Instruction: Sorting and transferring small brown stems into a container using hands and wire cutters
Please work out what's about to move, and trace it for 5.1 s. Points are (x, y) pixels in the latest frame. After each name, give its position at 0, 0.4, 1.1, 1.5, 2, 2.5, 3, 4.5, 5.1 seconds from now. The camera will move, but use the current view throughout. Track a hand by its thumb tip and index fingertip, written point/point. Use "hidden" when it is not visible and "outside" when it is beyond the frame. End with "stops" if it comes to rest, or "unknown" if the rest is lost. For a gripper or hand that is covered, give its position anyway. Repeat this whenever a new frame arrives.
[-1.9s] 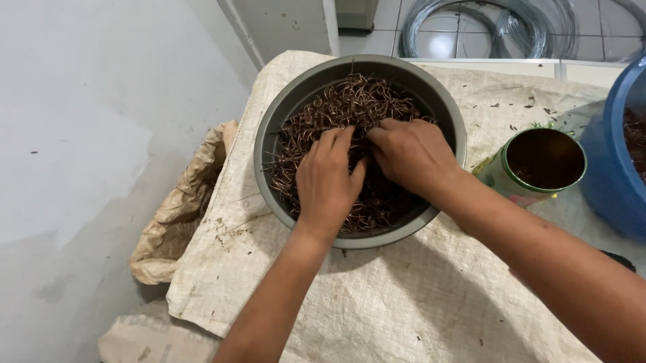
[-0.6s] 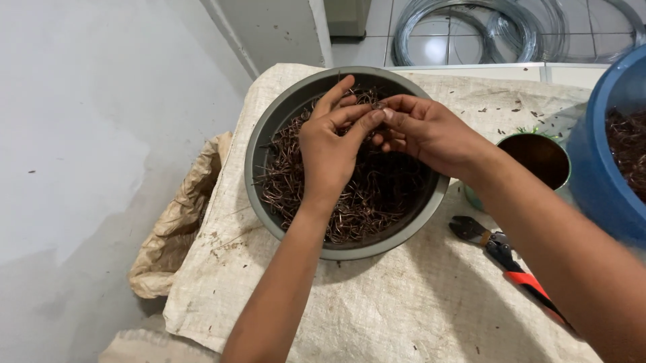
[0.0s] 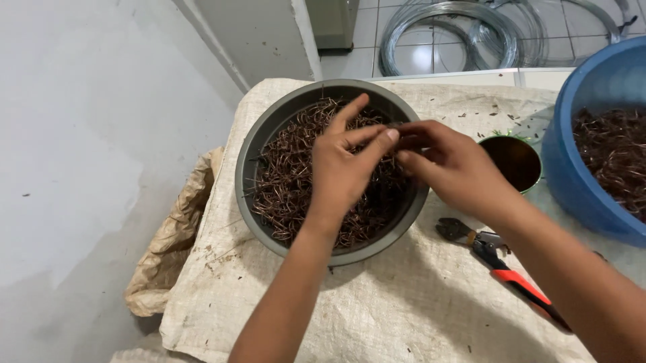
red and black wire cutters: (497, 256) (503, 250) (541, 279) (529, 250) (511, 242) (514, 238) (514, 241) (484, 234) (486, 236)
small brown wire-like stem: (395, 128) (453, 152) (469, 160) (497, 166) (492, 166) (485, 163) (496, 162) (493, 157) (475, 147)
left hand: (398, 134)/(389, 122) (451, 161)/(450, 160) (469, 169)/(465, 169) (498, 177)/(494, 174) (491, 175)/(487, 172) (481, 171)/(482, 167) (491, 170)/(490, 165) (484, 159)/(472, 177) (468, 148)/(470, 156)
right hand: (397, 157)/(395, 128) (487, 270)/(500, 237) (566, 303)/(517, 281) (522, 272)/(491, 250) (504, 268)/(483, 251) (503, 275)/(484, 256) (512, 299)/(501, 274) (468, 272)/(465, 259) (483, 262)/(437, 242)

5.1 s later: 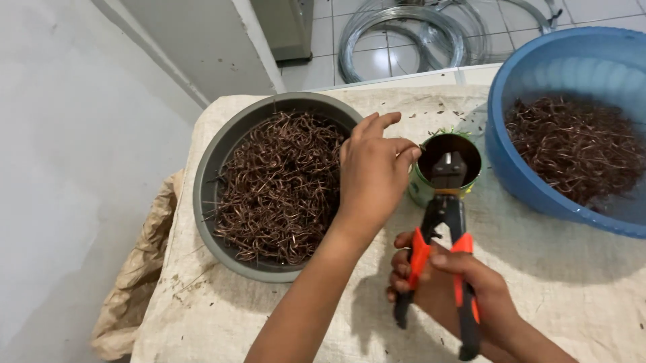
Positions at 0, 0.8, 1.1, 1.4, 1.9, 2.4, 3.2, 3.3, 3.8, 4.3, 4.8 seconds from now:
red and black wire cutters: (442, 232) (467, 244) (464, 242) (462, 246) stops
small brown wire-like stem: (421, 148) (426, 140) (434, 148) (439, 157) (435, 150) (502, 128) hidden hidden hidden hidden hidden
left hand: (414, 149)/(417, 157) (419, 143)/(414, 144) (422, 151)/(419, 153) (428, 154)/(424, 161) (425, 154)/(418, 152) (479, 129)/(476, 145) (534, 111)/(530, 126) (542, 123)/(535, 108) (567, 106)/(551, 108) (386, 148)/(379, 145) (306, 182)/(299, 179)
right hand: (436, 259)/(395, 244) (448, 269)/(466, 216) (454, 258)/(460, 237) (457, 178)/(465, 143) (451, 144)/(456, 145) (510, 117)/(512, 112) (572, 120)/(587, 119) (572, 121)/(597, 93) (579, 119)/(599, 88) (454, 132)/(455, 127) (329, 192)/(327, 180)

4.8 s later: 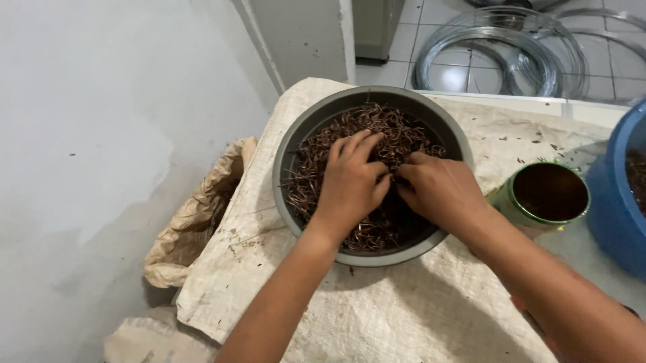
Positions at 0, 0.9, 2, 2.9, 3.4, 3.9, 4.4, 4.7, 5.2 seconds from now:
red and black wire cutters: (525, 300) (525, 300) (525, 300) (525, 300) (525, 300) (525, 300) (532, 288) (554, 319) (543, 288)
small brown wire-like stem: hidden (395, 165) (402, 161) (410, 157) (413, 155) (442, 164) (520, 179) (519, 184) (536, 192)
left hand: (388, 177)/(383, 172) (390, 167)/(391, 167) (404, 167)/(405, 156) (410, 162)/(407, 152) (413, 163)/(412, 152) (436, 165)/(436, 162) (519, 190)/(514, 190) (518, 191)/(516, 186) (536, 201)/(529, 196)
right hand: (403, 193)/(404, 181) (403, 164)/(403, 157) (400, 175)/(392, 174) (417, 152)/(417, 146) (419, 149)/(420, 143) (509, 281)/(505, 275) (527, 328)/(562, 274) (591, 360)/(535, 336) (561, 307)/(514, 283)

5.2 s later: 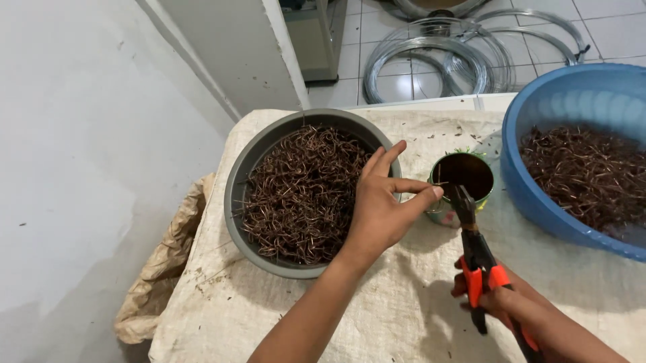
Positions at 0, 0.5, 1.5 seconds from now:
red and black wire cutters: (480, 264) (473, 254) (463, 239)
left hand: (439, 189)/(436, 186) (440, 190)/(439, 185) (452, 208)/(440, 196)
right hand: (490, 278)/(457, 265) (471, 288)/(448, 255) (447, 275)/(443, 262)

